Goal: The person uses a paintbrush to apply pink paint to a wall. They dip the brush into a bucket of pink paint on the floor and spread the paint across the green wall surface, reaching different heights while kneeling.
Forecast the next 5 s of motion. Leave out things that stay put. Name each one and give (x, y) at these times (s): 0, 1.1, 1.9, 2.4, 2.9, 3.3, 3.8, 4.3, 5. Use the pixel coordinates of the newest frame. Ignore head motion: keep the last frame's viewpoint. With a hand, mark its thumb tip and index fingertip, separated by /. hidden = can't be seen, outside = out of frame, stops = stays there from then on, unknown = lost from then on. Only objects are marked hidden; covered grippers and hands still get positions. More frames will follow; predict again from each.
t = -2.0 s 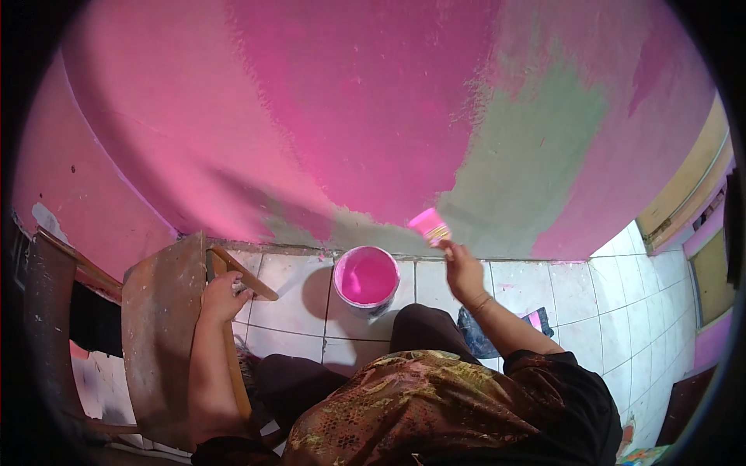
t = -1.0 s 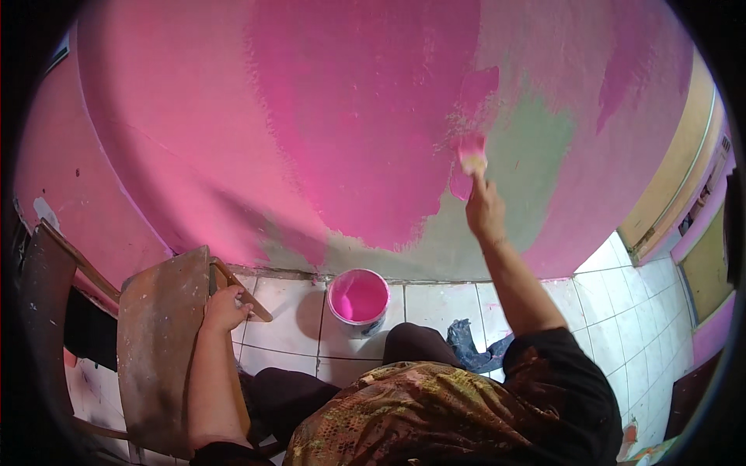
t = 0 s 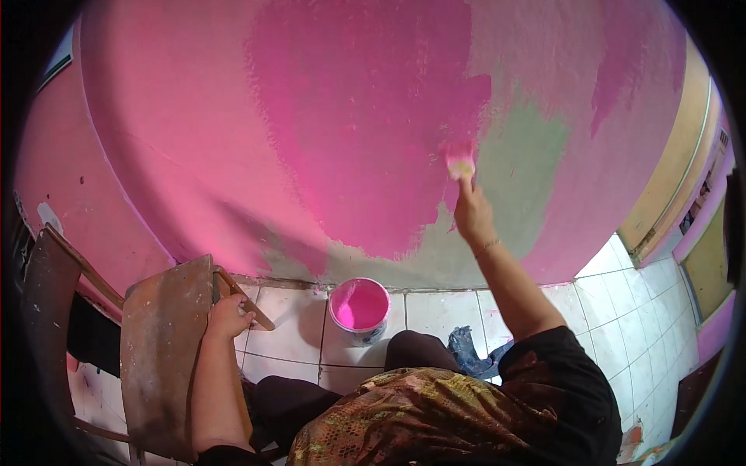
wooden-handled paintbrush: (462, 168) (435, 227) (455, 166) (479, 170) (479, 164) (509, 101) (477, 151) (504, 5) outside
right hand: (467, 196)/(463, 176) (447, 236)/(441, 228) (463, 186)/(458, 175) (492, 176)/(490, 172) (485, 183)/(484, 173) (519, 121)/(514, 117) (485, 154)/(481, 164) (517, 34)/(514, 18) outside

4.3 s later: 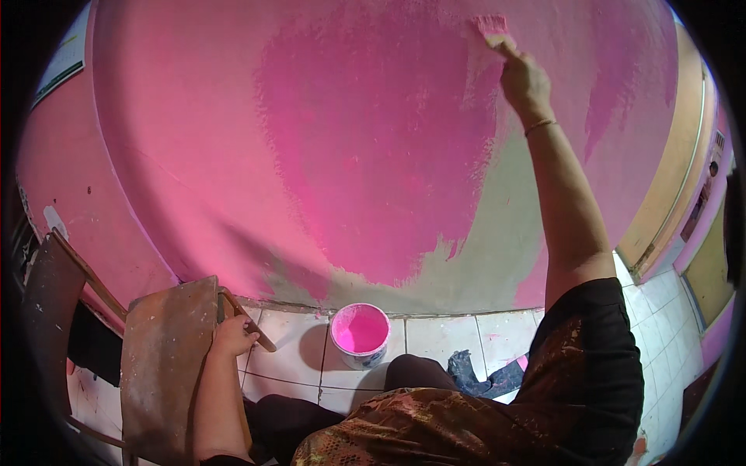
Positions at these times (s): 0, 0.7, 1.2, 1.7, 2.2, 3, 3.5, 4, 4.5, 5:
wooden-handled paintbrush: (498, 37) (494, 32) (491, 29) (478, 103) (453, 63) (462, 78) (450, 17) (417, 8) (394, 4) (435, 84)
right hand: (511, 66)/(508, 50) (505, 25)/(492, 13) (514, 47)/(497, 33) (495, 99)/(488, 100) (477, 68)/(464, 62) (477, 92)/(469, 106) (459, 43)/(456, 43) (434, 31)/(430, 32) (412, 22)/(403, 15) (461, 100)/(449, 89)

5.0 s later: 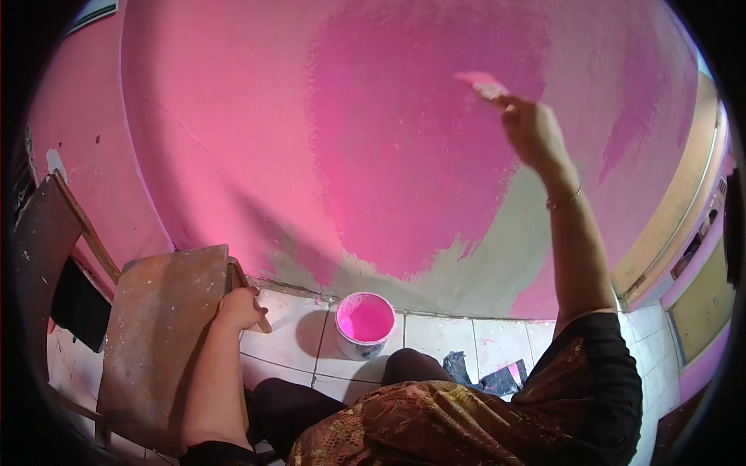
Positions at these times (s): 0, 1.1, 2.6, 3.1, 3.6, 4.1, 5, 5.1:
wooden-handled paintbrush: (490, 90) (516, 188) (454, 360) (428, 334) (455, 337) (455, 330) (459, 291) (444, 288)
dark blue denim rag: (484, 377) (484, 377) (474, 387) (453, 368) (458, 364) (469, 364) stops
left hand: (264, 314)/(255, 295) (258, 312)/(251, 296) (238, 309)/(233, 290) (241, 309)/(235, 290) (238, 310)/(233, 292) (239, 311)/(234, 294) (206, 340)/(171, 292) (209, 360)/(166, 317)
right hand: (511, 109)/(501, 97) (529, 194)/(526, 187) (449, 373)/(447, 376) (419, 348)/(420, 356) (458, 352)/(460, 355) (468, 344)/(472, 342) (469, 311)/(472, 315) (456, 310)/(458, 312)

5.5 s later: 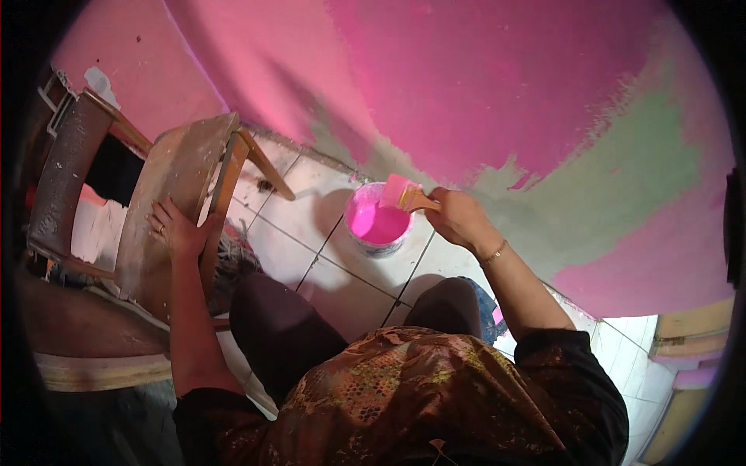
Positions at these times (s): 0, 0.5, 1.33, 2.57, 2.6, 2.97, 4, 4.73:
wooden-handled paintbrush: (409, 198) (367, 209) (392, 211) (466, 162) (496, 154) (701, 130) (687, 92) (580, 185)
right hand: (428, 211)/(435, 206) (372, 219)/(376, 221) (408, 212)/(414, 209) (479, 194)/(469, 196) (507, 188)/(496, 188) (687, 175)/(693, 157) (694, 140)/(687, 125) (589, 212)/(582, 203)

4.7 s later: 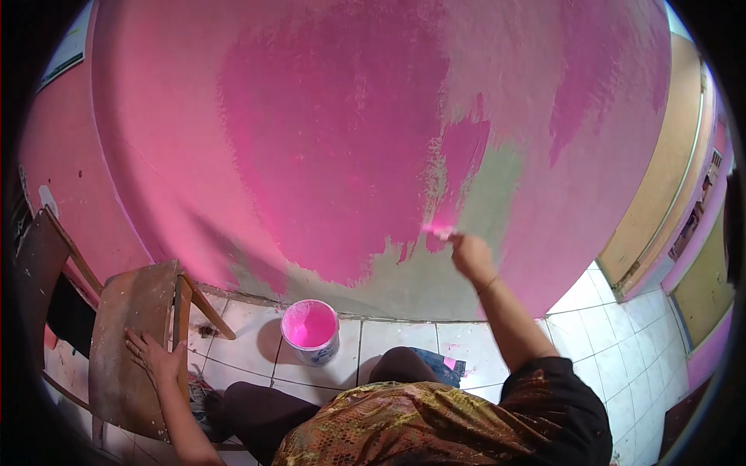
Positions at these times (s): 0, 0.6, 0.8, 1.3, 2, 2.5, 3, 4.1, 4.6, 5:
wooden-handled paintbrush: (443, 232) (444, 187) (427, 258) (460, 73) (435, 225) (466, 109) (468, 202) (508, 152) (499, 199) (479, 170)
right hand: (459, 244)/(452, 243) (456, 219)/(456, 188) (438, 273)/(433, 262) (476, 106)/(464, 95) (448, 230)/(448, 233) (475, 133)/(471, 126) (482, 206)/(477, 207) (508, 171)/(502, 179) (501, 213)/(515, 200) (480, 197)/(481, 178)

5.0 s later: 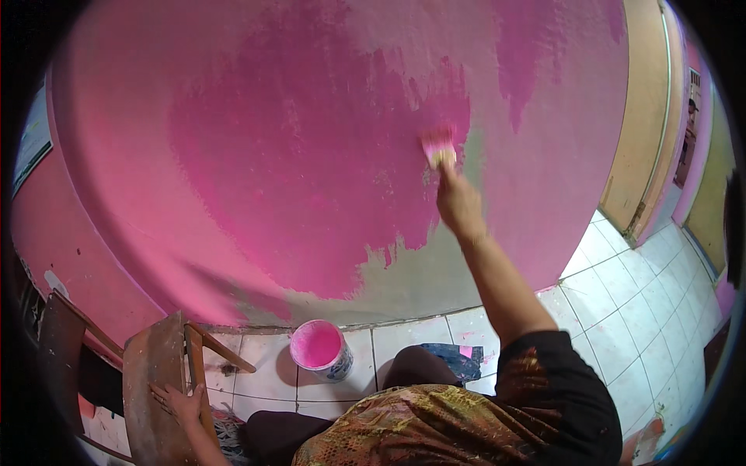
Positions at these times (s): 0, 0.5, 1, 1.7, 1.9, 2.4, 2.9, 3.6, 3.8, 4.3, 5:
wooden-handled paintbrush: (442, 155) (439, 179) (429, 166) (387, 6) (395, 105) (387, 142) (379, 108) (398, 51) (408, 28) (439, 234) (455, 123)
right hand: (449, 182)/(445, 162) (451, 181)/(446, 185) (441, 187)/(432, 175) (411, 24)/(397, 21) (409, 121)/(406, 124) (377, 148)/(399, 138) (389, 126)/(387, 128) (415, 53)/(419, 55) (428, 47)/(418, 42) (439, 233)/(446, 225) (470, 148)/(463, 128)

